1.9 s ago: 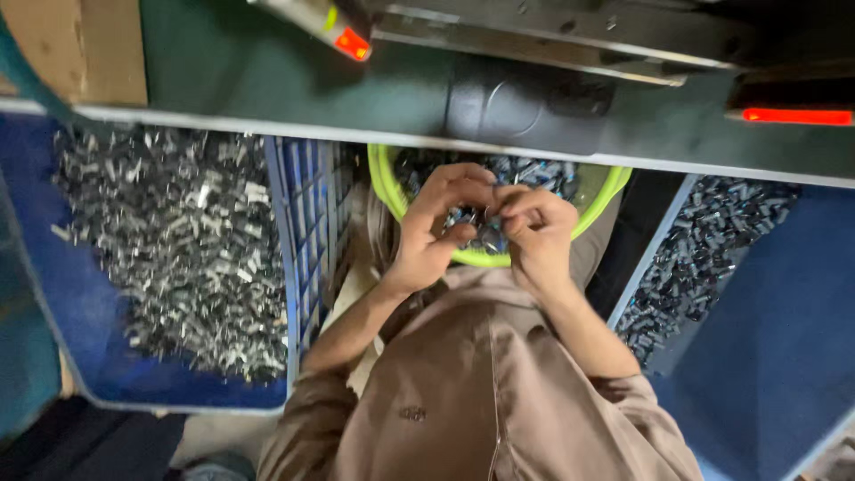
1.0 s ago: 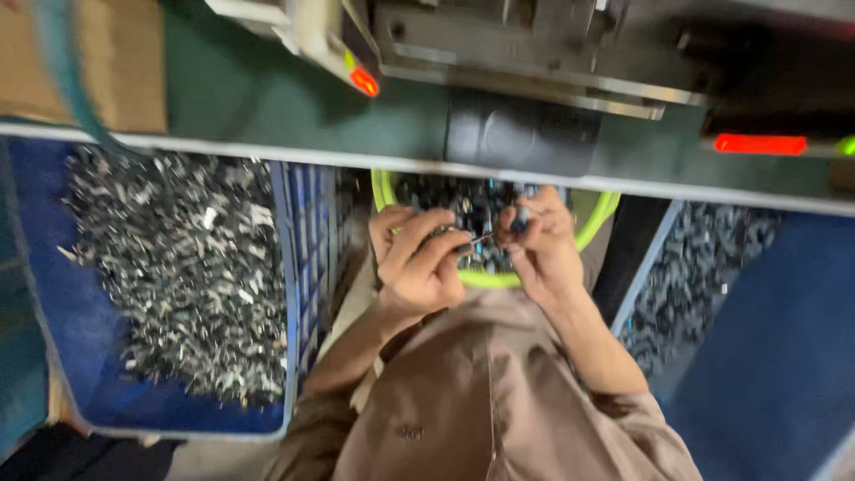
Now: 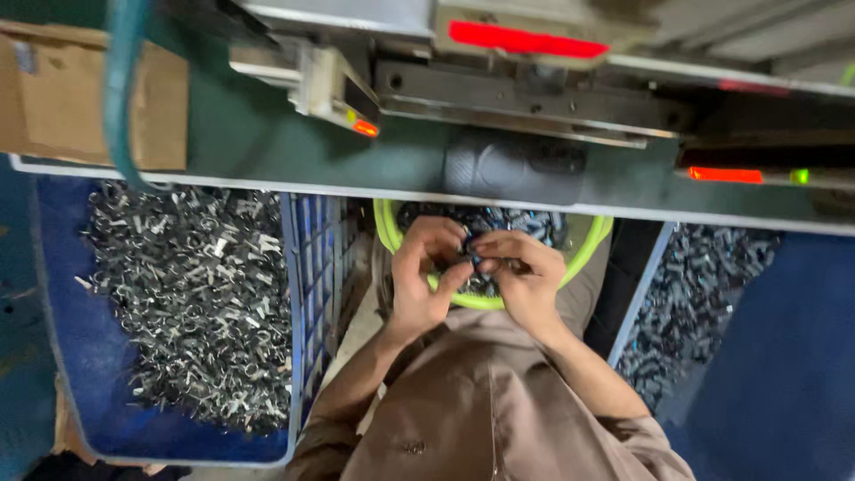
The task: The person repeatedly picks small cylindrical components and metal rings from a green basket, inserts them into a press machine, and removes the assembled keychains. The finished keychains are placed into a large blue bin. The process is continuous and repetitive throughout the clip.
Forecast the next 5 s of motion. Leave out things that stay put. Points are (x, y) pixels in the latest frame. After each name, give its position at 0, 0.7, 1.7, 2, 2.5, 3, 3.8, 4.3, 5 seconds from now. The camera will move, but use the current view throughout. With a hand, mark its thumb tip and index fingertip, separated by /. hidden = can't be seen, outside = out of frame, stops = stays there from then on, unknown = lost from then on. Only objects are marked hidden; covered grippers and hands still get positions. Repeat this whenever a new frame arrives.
small grey-blue cylindrical component: (472, 250) (451, 281) (538, 105) (523, 78) hidden hidden hidden hidden hidden
small grey-blue cylindrical component: hidden hidden hidden hidden (479, 250) (509, 253) (547, 60) hidden hidden
small grey-blue cylindrical component: hidden hidden hidden hidden hidden hidden hidden (476, 257) (523, 234)
left hand: (468, 261)/(452, 246) (438, 307)/(442, 306) (411, 264)/(410, 263) (445, 261)/(455, 248) (458, 258)/(464, 247) (479, 290)/(473, 282) (457, 267)/(462, 278) (464, 265)/(457, 248) (415, 290)/(440, 295)
right hand: (479, 258)/(482, 248) (452, 291)/(473, 273) (554, 112)/(563, 103) (558, 98)/(537, 80) (502, 268)/(495, 260) (499, 256)/(530, 242) (580, 63)/(562, 62) (489, 253)/(492, 254) (520, 224)/(545, 218)

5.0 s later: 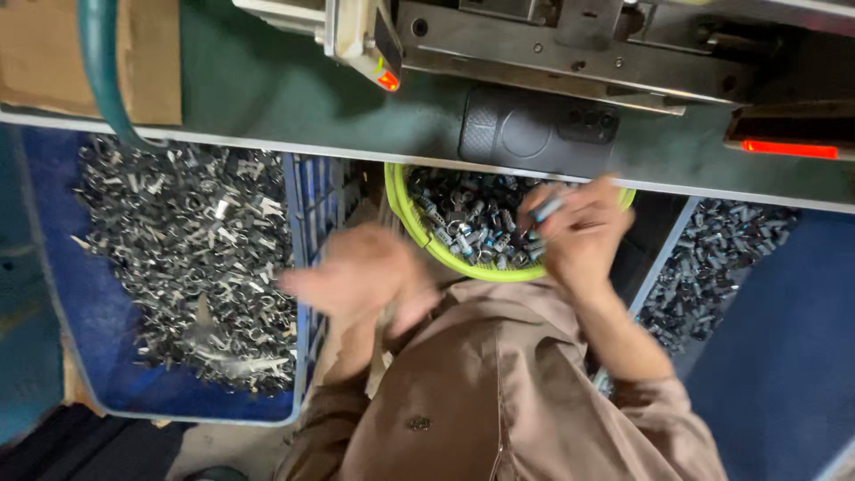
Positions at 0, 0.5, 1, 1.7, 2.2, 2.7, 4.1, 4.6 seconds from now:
small grey-blue cylindrical component: (546, 208) (580, 4) outside hidden hidden hidden hidden hidden
small grey-blue cylindrical component: hidden hidden hidden hidden hidden hidden (536, 217) (658, 21)
right hand: (543, 197)/(570, 191) (603, 8)/(607, 8) (596, 121)/(588, 97) (649, 239)/(663, 221) unknown

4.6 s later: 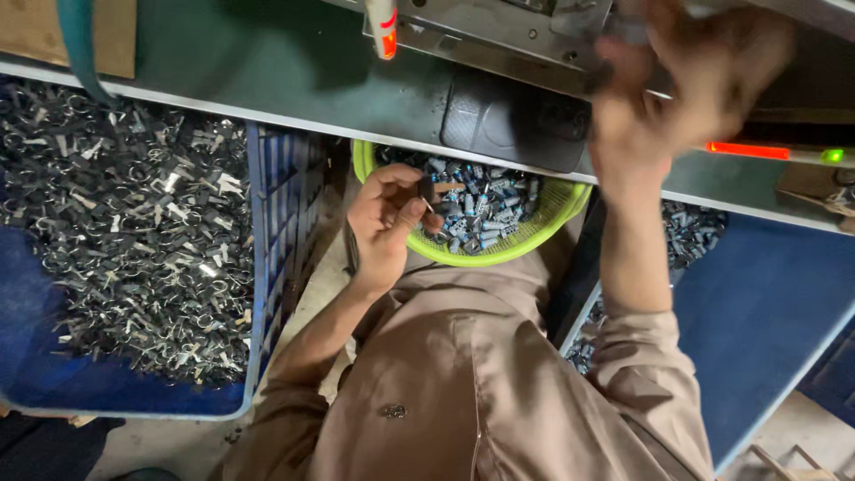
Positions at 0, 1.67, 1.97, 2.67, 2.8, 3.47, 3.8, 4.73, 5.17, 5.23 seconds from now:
small grey-blue cylindrical component: hidden hidden hidden (479, 213) (503, 212) (600, 114) hidden hidden hidden hidden
metal ring clip: hidden hidden hidden hidden (480, 219) (435, 205) hidden hidden hidden hidden
left hand: (419, 201)/(416, 182) (456, 219)/(451, 215) (491, 194)/(480, 188) (485, 224)/(483, 203) (487, 219)/(483, 208) (432, 201)/(435, 200) (439, 221)/(451, 234) (440, 239)/(452, 230) (415, 209)/(432, 206) (429, 213)/(433, 210)
right hand: (627, 54)/(648, 49) (611, 42)/(621, 67) (607, 81)/(602, 79) (499, 214)/(494, 209) (500, 216)/(509, 208) (588, 126)/(610, 107) unknown

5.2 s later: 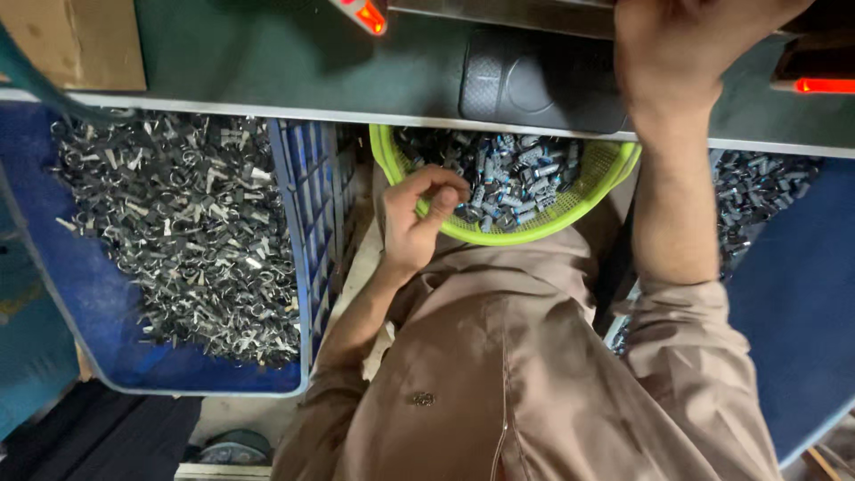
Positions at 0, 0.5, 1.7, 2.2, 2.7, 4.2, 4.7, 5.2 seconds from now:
small grey-blue cylindrical component: hidden hidden (524, 188) (571, 131) hidden hidden hidden hidden
metal ring clip: hidden hidden (498, 202) (468, 195) (478, 225) hidden hidden hidden
left hand: (455, 191)/(461, 186) (531, 164)/(535, 143) (498, 188)/(501, 181) (457, 188)/(456, 189) (456, 223)/(482, 211) (495, 221)/(502, 198) (499, 215)/(500, 207) (493, 204)/(478, 167)

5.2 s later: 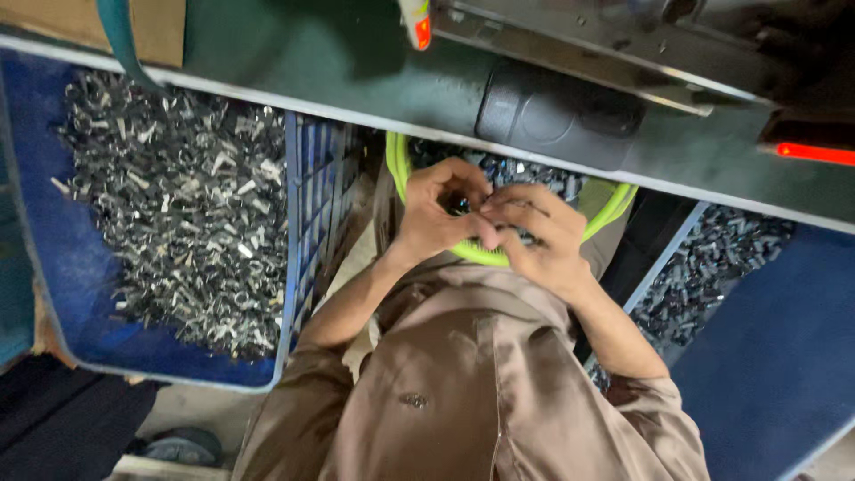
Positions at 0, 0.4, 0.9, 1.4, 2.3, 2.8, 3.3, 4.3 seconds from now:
small grey-blue cylindrical component: (466, 206) (532, 205) (539, 197) hidden hidden hidden hidden hidden
small grey-blue cylindrical component: hidden hidden hidden hidden (523, 217) (648, 127) hidden hidden
metal ring clip: hidden (507, 218) (481, 221) (467, 202) hidden hidden hidden hidden
left hand: (493, 226)/(483, 190) (496, 212)/(494, 207) (451, 231)/(462, 216) (476, 208)/(469, 196) (489, 214)/(502, 212) (464, 223)/(463, 210) (506, 211)/(518, 188) (523, 231)/(520, 218)
right hand: (503, 216)/(502, 206) (539, 212)/(550, 200) (549, 193)/(565, 187) (679, 20)/(662, 17) (526, 218)/(544, 204) (629, 127)/(668, 135) (670, 54)/(668, 47) (533, 226)/(568, 225)

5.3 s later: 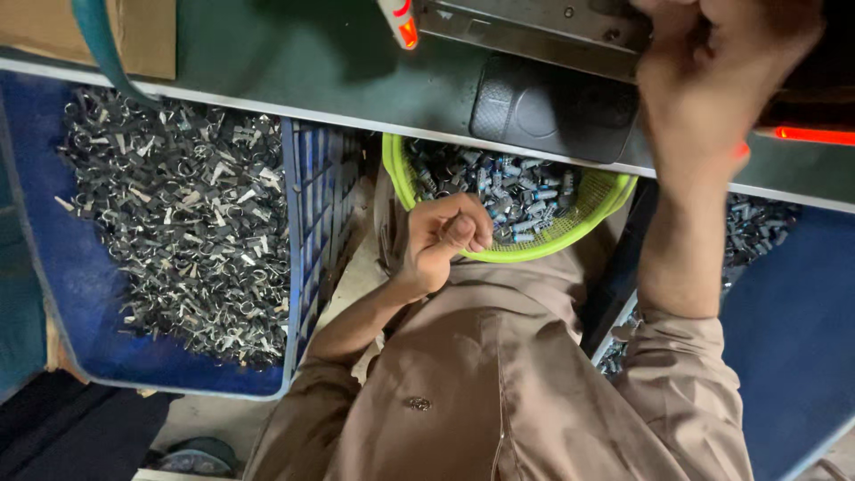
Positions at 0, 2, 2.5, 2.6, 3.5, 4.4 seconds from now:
small grey-blue cylindrical component: hidden hidden (542, 227) (533, 238) (541, 204) hidden
left hand: (467, 224)/(483, 238) (534, 217)/(540, 203) (531, 242)/(552, 239) (525, 244)/(549, 254) (501, 236)/(506, 225) (472, 213)/(475, 213)

